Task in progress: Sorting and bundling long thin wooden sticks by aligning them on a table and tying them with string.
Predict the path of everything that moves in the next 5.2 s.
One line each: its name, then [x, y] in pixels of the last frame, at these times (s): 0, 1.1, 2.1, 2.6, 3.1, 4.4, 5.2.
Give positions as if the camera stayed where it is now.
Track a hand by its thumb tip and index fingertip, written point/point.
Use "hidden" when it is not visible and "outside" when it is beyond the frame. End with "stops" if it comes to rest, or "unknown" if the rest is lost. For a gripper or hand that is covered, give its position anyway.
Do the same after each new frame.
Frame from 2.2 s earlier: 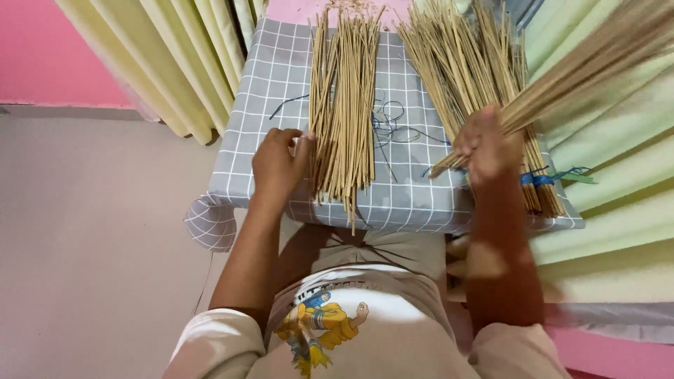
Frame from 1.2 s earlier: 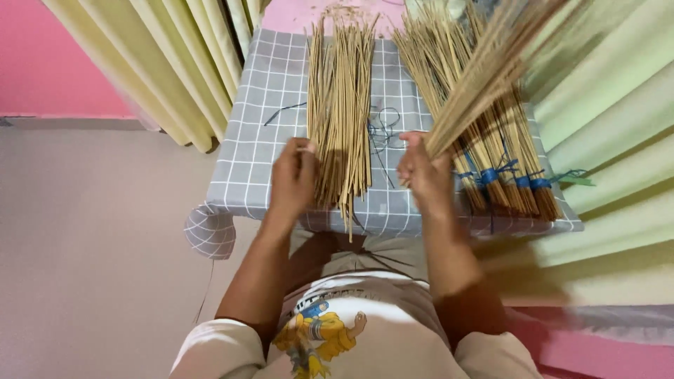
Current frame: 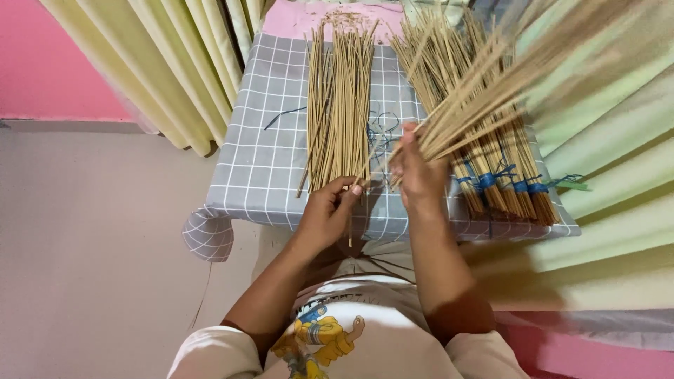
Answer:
untied bundle of thin wooden sticks: [490, 97] [508, 102] [535, 116] [536, 103] [538, 120] [474, 93] [487, 96]
left hand: [354, 185]/[364, 182] [306, 175]/[303, 171] [329, 171]/[327, 169] [311, 150]/[307, 155] [297, 148]/[295, 139] [312, 147]/[310, 153] [346, 168]/[346, 162]
right hand: [414, 132]/[410, 130] [440, 145]/[431, 161] [462, 133]/[449, 130] [445, 149]/[436, 154] [441, 149]/[430, 152] [423, 150]/[412, 161] [406, 151]/[396, 148]

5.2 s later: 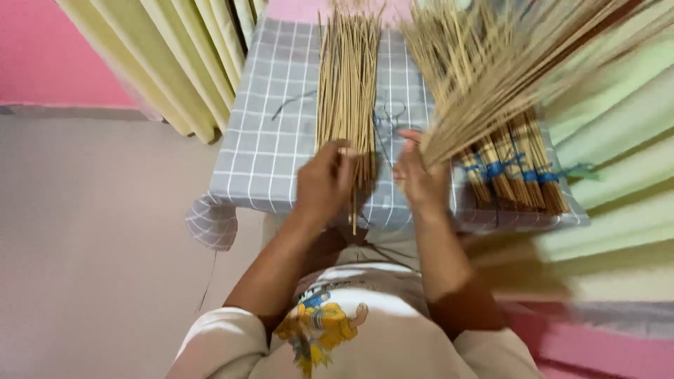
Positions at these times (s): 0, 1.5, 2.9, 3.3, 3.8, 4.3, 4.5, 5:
untied bundle of thin wooden sticks: [500, 84] [162, 124] [474, 88] [484, 86] [483, 85] [433, 80] [439, 81] [448, 88]
few thin wooden sticks: hidden hidden [320, 104] [319, 107] [298, 98] [354, 101] [373, 97] [402, 101]
left hand: [352, 159]/[352, 152] [284, 138]/[295, 168] [317, 136]/[306, 135] [322, 135]/[311, 135] [293, 121]/[294, 125] [350, 153]/[364, 153] [356, 159]/[367, 168] [360, 167]/[367, 189]
right hand: [414, 141]/[404, 138] [336, 191]/[330, 178] [434, 141]/[427, 158] [434, 145]/[428, 158] [434, 144]/[429, 158] [386, 142]/[377, 153] [380, 140]/[372, 153] [385, 144]/[379, 145]

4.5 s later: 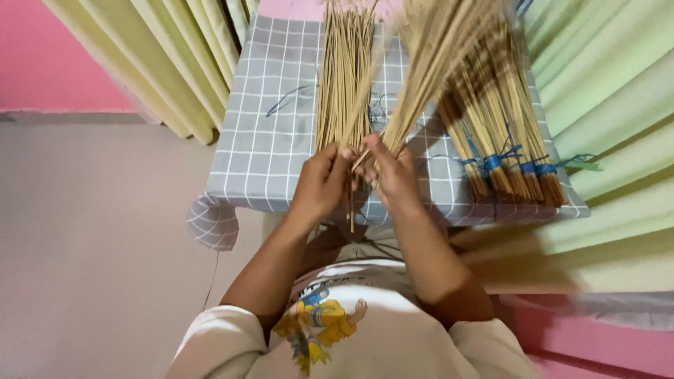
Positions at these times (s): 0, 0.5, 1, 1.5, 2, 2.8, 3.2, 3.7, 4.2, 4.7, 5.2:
untied bundle of thin wooden sticks: [430, 72] [439, 78] [460, 84] [467, 80] [545, 78] [469, 75] [486, 72] [483, 76] [535, 91] [424, 75] [153, 135]
few thin wooden sticks: [363, 89] [393, 93] [411, 98] hidden hidden hidden hidden hidden hidden hidden hidden
left hand: [348, 153]/[360, 162] [353, 162]/[360, 183] [353, 170]/[359, 193] [382, 197]/[377, 187] [384, 206]/[378, 183] [319, 148]/[315, 146] [287, 141]/[285, 143] [334, 164]/[339, 160] [368, 186]/[363, 183] [361, 186]/[345, 157] [255, 141]/[264, 168]
right hand: [372, 133]/[365, 146] [377, 137]/[372, 138] [387, 135]/[383, 135] [388, 133]/[385, 136] [491, 102]/[477, 128] [412, 139]/[411, 156] [420, 132]/[417, 148] [393, 122]/[383, 122] [442, 120]/[434, 137] [397, 157]/[409, 166] [314, 197]/[308, 180]

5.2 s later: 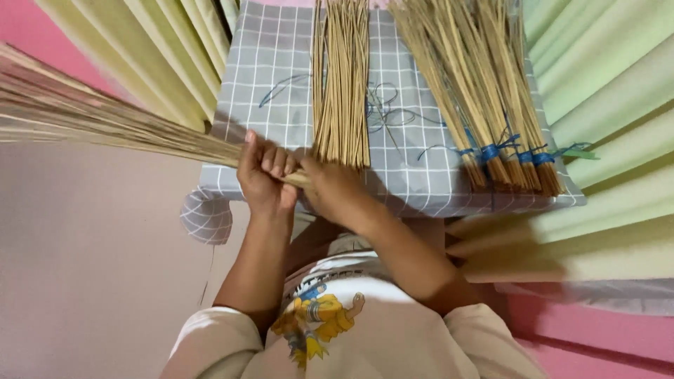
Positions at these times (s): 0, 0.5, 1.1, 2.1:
untied bundle of thin wooden sticks: [142, 128] [157, 118] [159, 130] [196, 145]
left hand: [249, 134]/[259, 161] [268, 131]/[273, 160] [247, 135]/[276, 163] [359, 208]/[352, 168]
right hand: [311, 191]/[305, 174] [314, 182]/[306, 164] [322, 181]/[316, 162] [364, 180]/[352, 173]

